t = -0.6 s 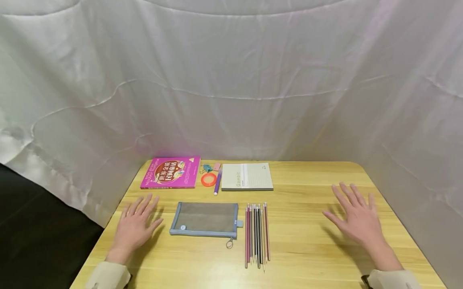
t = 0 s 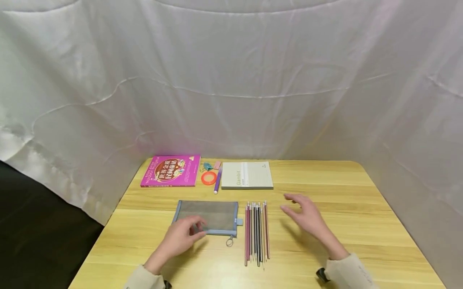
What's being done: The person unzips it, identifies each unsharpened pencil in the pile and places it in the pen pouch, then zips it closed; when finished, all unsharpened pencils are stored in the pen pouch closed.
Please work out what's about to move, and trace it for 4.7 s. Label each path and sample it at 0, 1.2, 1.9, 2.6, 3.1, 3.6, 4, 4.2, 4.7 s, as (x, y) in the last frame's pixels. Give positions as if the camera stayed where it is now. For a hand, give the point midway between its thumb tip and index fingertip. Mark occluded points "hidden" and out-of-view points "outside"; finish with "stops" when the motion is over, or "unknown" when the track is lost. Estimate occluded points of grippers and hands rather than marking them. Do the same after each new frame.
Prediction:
left hand: (208, 229) (232, 245) (232, 246) (231, 241) (231, 238) (230, 239) (227, 240) (225, 240) (220, 238)
right hand: (284, 200) (236, 219) (235, 218) (234, 217) (236, 218) stops

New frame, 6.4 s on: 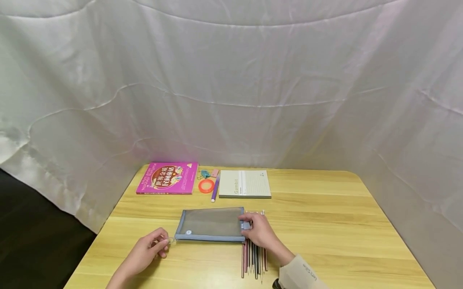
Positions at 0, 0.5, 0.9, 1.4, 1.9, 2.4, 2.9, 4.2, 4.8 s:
gray mesh pen pouch with blue trim: (212, 225) (212, 224) (211, 224) (208, 225) (208, 226) (206, 228) (207, 231) (204, 244) (205, 246)
left hand: (170, 242) (169, 242) (168, 242) (185, 239) (201, 233) (199, 238) (203, 238) (211, 243) (213, 243)
right hand: (242, 226) (242, 226) (241, 225) (237, 223) (234, 223) (233, 221) (249, 215) (266, 226) (265, 227)

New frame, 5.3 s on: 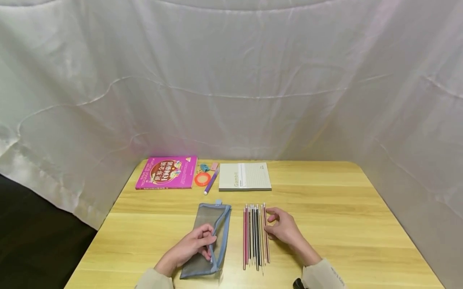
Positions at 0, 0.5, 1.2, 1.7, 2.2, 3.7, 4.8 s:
red striped unsharpened pencil: (267, 234) (268, 235) (266, 228) (256, 226) (239, 223) (224, 227) (221, 230)
right hand: (266, 219) (269, 219) (268, 210) (260, 207) (246, 205) (227, 214) (225, 213)

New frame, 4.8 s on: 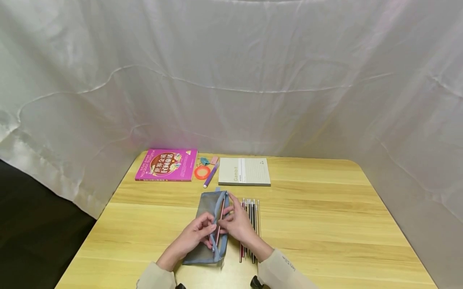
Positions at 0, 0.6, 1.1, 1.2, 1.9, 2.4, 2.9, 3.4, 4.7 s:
natural wood sharpened pencil: (260, 229) (260, 229) (260, 229) (260, 229) (260, 229) (260, 229) (263, 229) (270, 228) (270, 228)
natural wood sharpened pencil: (258, 237) (258, 237) (258, 237) (258, 237) (258, 237) (258, 237) (258, 237) (259, 237) (269, 237)
right hand: (225, 207) (222, 206) (226, 205) (231, 204) (264, 211) (261, 214) (263, 214) (262, 213) (257, 214)

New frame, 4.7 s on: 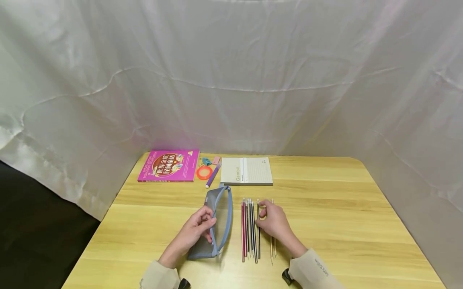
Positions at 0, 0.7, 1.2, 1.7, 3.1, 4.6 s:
black striped unsharpened pencil: (259, 230) (261, 230) (258, 221) (244, 212) (228, 215) hidden
right hand: (259, 213) (259, 212) (262, 201) (254, 194) (233, 203) (242, 202)

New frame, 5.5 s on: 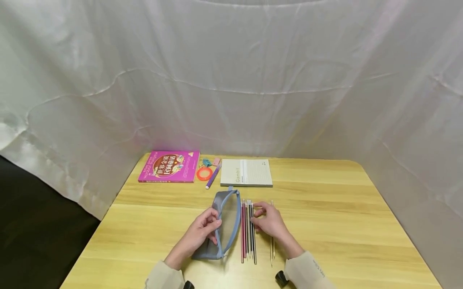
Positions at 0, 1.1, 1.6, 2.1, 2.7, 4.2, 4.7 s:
black striped unsharpened pencil: (254, 234) (255, 233) (256, 234) (259, 237) (260, 237) (246, 215) (240, 220)
right hand: (253, 213) (255, 212) (254, 212) (255, 214) (255, 212) (255, 195) (248, 202)

